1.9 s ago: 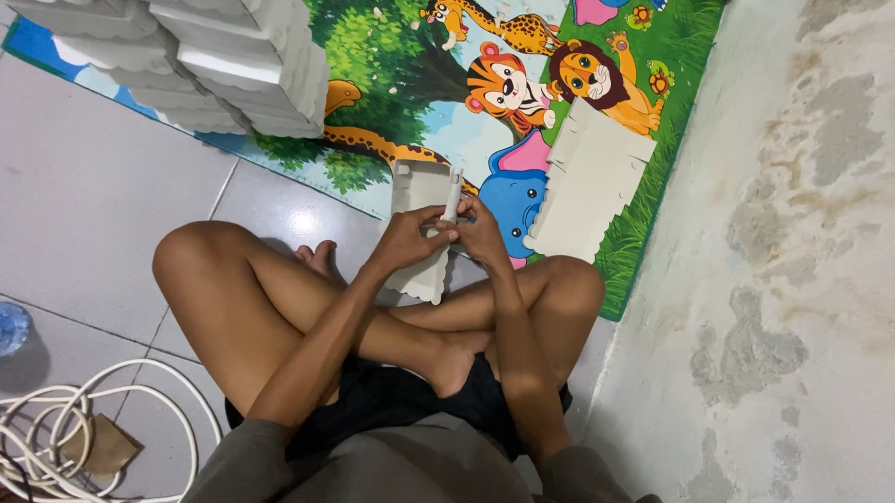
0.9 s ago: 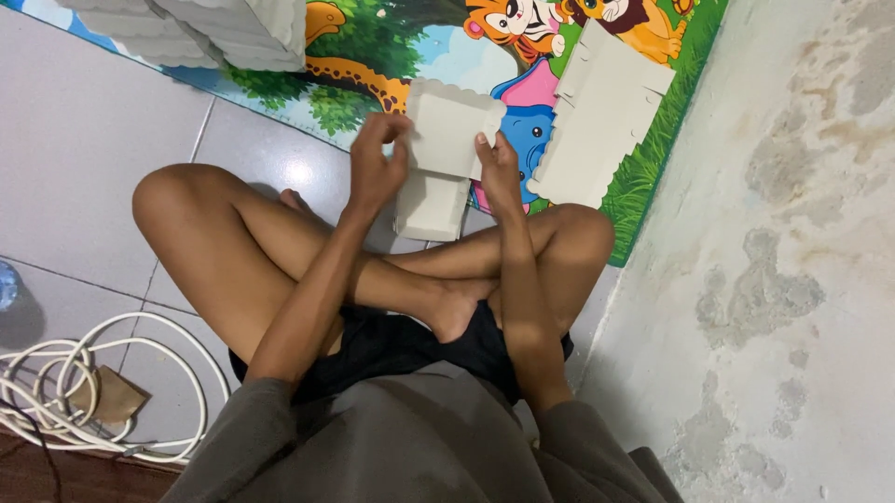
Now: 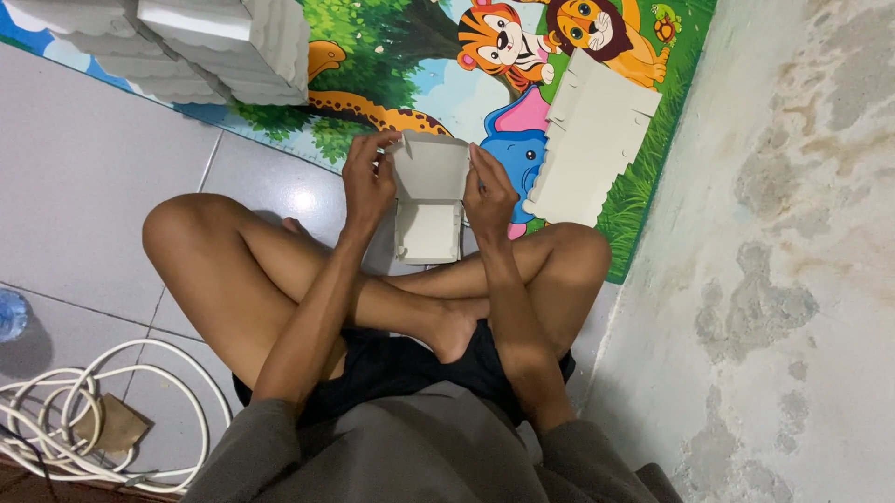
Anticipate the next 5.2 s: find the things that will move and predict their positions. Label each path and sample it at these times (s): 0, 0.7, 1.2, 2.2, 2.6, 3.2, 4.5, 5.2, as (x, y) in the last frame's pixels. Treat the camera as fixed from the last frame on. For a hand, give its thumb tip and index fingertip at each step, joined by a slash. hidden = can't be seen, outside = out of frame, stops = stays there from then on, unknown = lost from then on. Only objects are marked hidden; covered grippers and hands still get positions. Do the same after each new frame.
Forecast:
white cardboard food box: (429, 200) (430, 206) (420, 196) (393, 167) (401, 164) (401, 159) (403, 159) (404, 170)
left hand: (383, 158)/(399, 135) (387, 158)/(414, 149) (392, 163)/(414, 157) (429, 171)/(435, 168) (436, 177)/(444, 175) (438, 180)/(446, 172) (433, 180)/(439, 184) (446, 196)/(453, 190)
right hand: (476, 164)/(473, 144) (477, 165)/(472, 160) (472, 172)/(461, 160) (438, 181)/(442, 175) (448, 180)/(449, 175) (447, 180)/(450, 174) (434, 196)/(450, 183) (456, 178)/(459, 173)

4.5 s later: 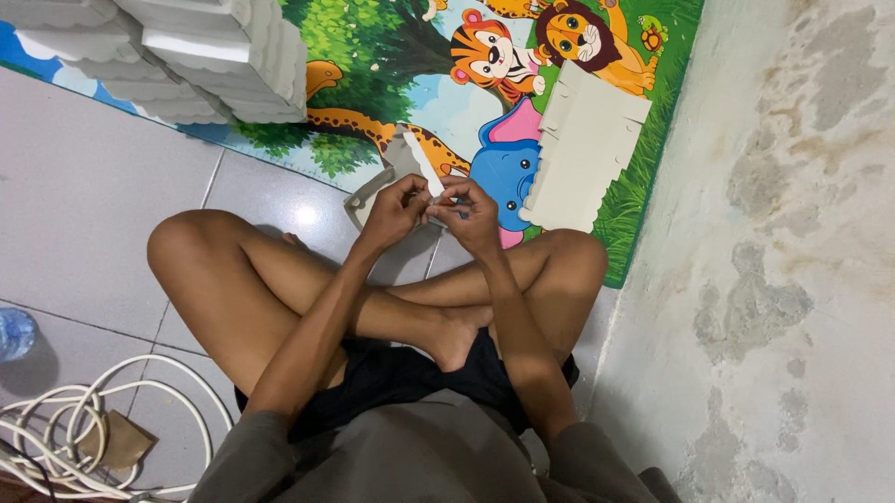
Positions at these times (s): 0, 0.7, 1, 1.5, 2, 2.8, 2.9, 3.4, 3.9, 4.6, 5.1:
white cardboard food box: (397, 173) (398, 184) (416, 183) (403, 154) (396, 159) (391, 150) (393, 152) (403, 141) (404, 143) (397, 144) (396, 141)
left hand: (427, 192)/(433, 196) (440, 207)/(447, 201) (436, 238)/(444, 241) (422, 214)/(431, 199) (422, 211)/(418, 203) (412, 203)/(413, 196) (411, 206)/(413, 198) (411, 204)/(425, 187) (411, 196)/(417, 188) (422, 206)/(424, 193) (417, 206)/(423, 197)
right hand: (429, 207)/(443, 195) (449, 190)/(452, 184) (479, 174)/(484, 163) (427, 196)/(437, 191) (422, 196)/(435, 194) (429, 202)/(430, 207) (430, 207)/(429, 209) (427, 198)/(424, 205) (424, 196)/(424, 202) (425, 204)/(426, 206) (425, 210)/(428, 208)

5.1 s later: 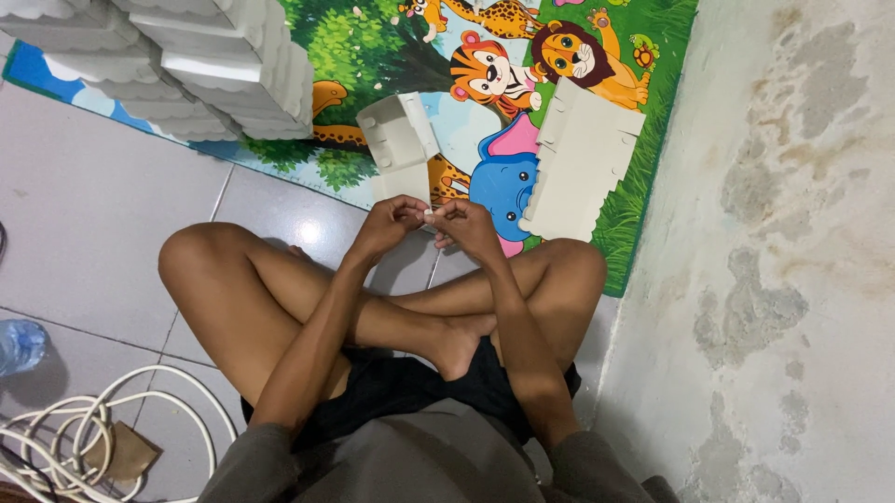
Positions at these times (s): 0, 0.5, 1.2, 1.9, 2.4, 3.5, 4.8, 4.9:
white cardboard food box: (401, 154) (399, 170) (403, 164) (413, 164) (420, 163) (422, 177) (433, 222) (435, 221)
left hand: (422, 216)/(427, 207) (423, 218)/(433, 209) (432, 221)/(427, 207) (426, 219)/(425, 206) (434, 229)/(429, 219) (397, 191)/(404, 202) (406, 179)/(408, 184) (408, 182)/(408, 180)
right hand: (429, 220)/(433, 218) (430, 219)/(432, 220) (439, 215)/(439, 220) (436, 208)/(432, 216) (437, 213)/(435, 215) (451, 191)/(442, 190) (449, 200)/(447, 225) (447, 206)/(448, 231)

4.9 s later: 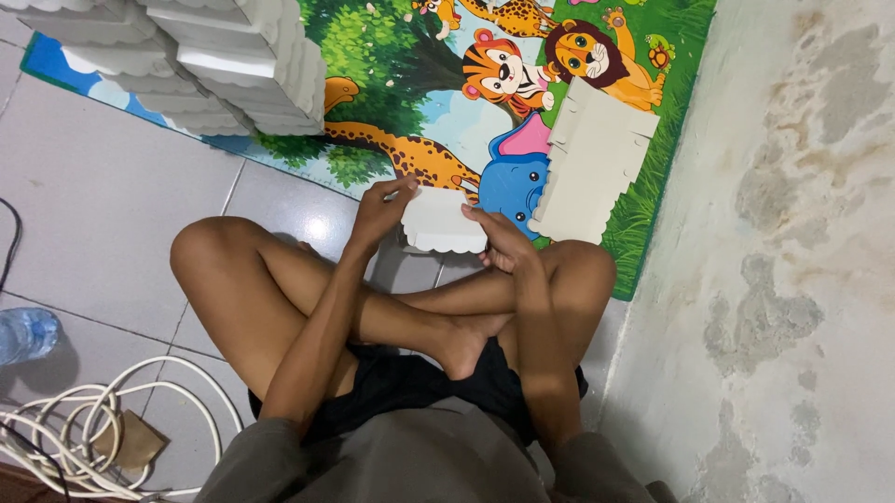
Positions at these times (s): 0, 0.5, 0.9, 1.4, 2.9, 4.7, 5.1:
white cardboard food box: (443, 221) (437, 226) (441, 217) (427, 212) (428, 184) hidden hidden
left hand: (418, 181)/(418, 179) (415, 195)/(403, 196) (425, 196)/(408, 180) (418, 201)/(397, 182) (408, 184)/(403, 171) (404, 166)/(400, 161) (405, 172)/(401, 166)
right hand: (456, 206)/(457, 230) (455, 211)/(463, 235) (458, 196)/(469, 205) (450, 194)/(459, 190) (447, 183)/(456, 172) outside (535, 146)/(596, 133)

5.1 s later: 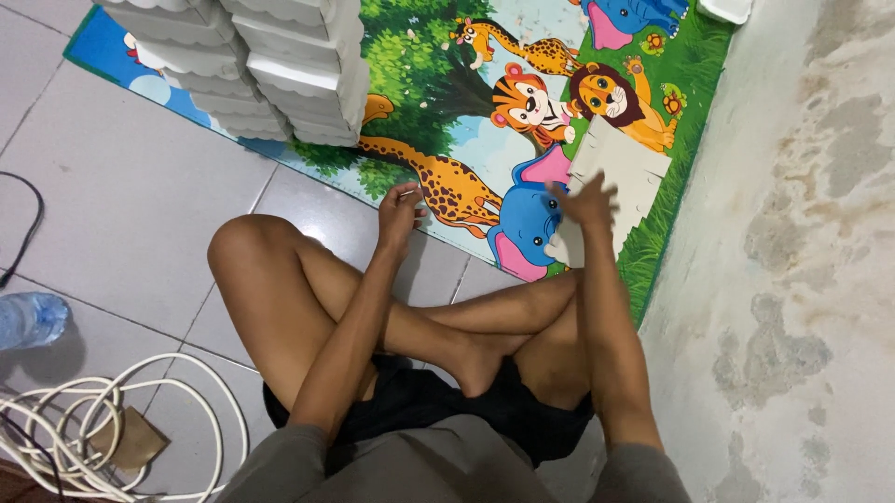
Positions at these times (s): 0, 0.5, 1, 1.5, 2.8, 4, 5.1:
flat white cardboard box blank: (615, 182) (633, 186) (640, 185) (647, 187) (452, 226) (465, 144) (469, 150)
left hand: (420, 190)/(416, 184) (421, 197)/(417, 189) (422, 196)/(420, 189) (429, 195)/(428, 189) (413, 192)/(429, 191) (448, 245)/(457, 212) (446, 214)/(445, 217)
right hand: (547, 176)/(603, 169) (569, 220)/(598, 209) (588, 221)/(595, 224) (636, 205)/(642, 214) (493, 211)/(495, 202) (476, 214)/(471, 184) (471, 210)/(480, 212)

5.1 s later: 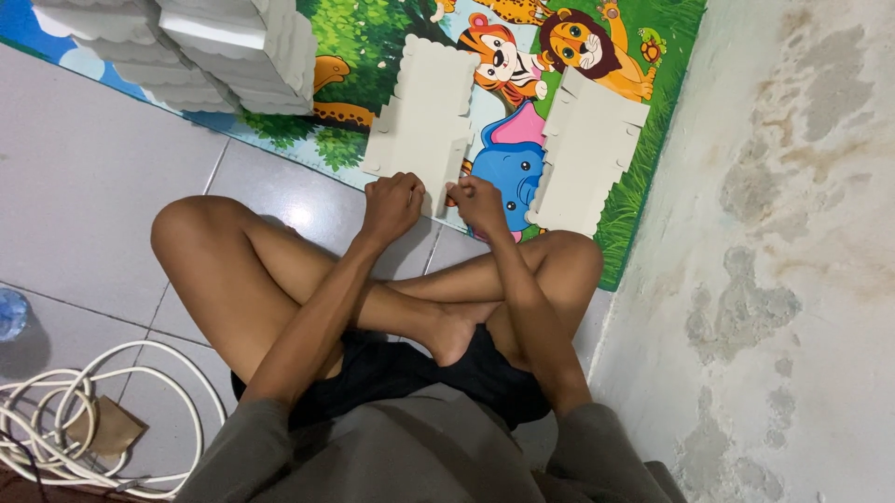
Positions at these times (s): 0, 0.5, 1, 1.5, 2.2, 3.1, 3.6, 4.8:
flat white cardboard box blank: (422, 123) (424, 123) (414, 125) (410, 127) (403, 133) (400, 137) (378, 152) (363, 185)
left hand: (419, 190)/(419, 193) (427, 226)/(426, 207) (424, 187)/(419, 193) (430, 195)/(428, 195) (429, 195)/(425, 189) (425, 205)/(422, 192) (430, 205)/(433, 195) (407, 159)/(405, 159)
right hand: (446, 185)/(456, 186) (445, 191)/(444, 193) (437, 191)/(439, 189) (435, 195)/(433, 196) (435, 197)/(431, 196) (435, 196)/(431, 198) (421, 205)/(436, 206) (433, 197)/(437, 190)

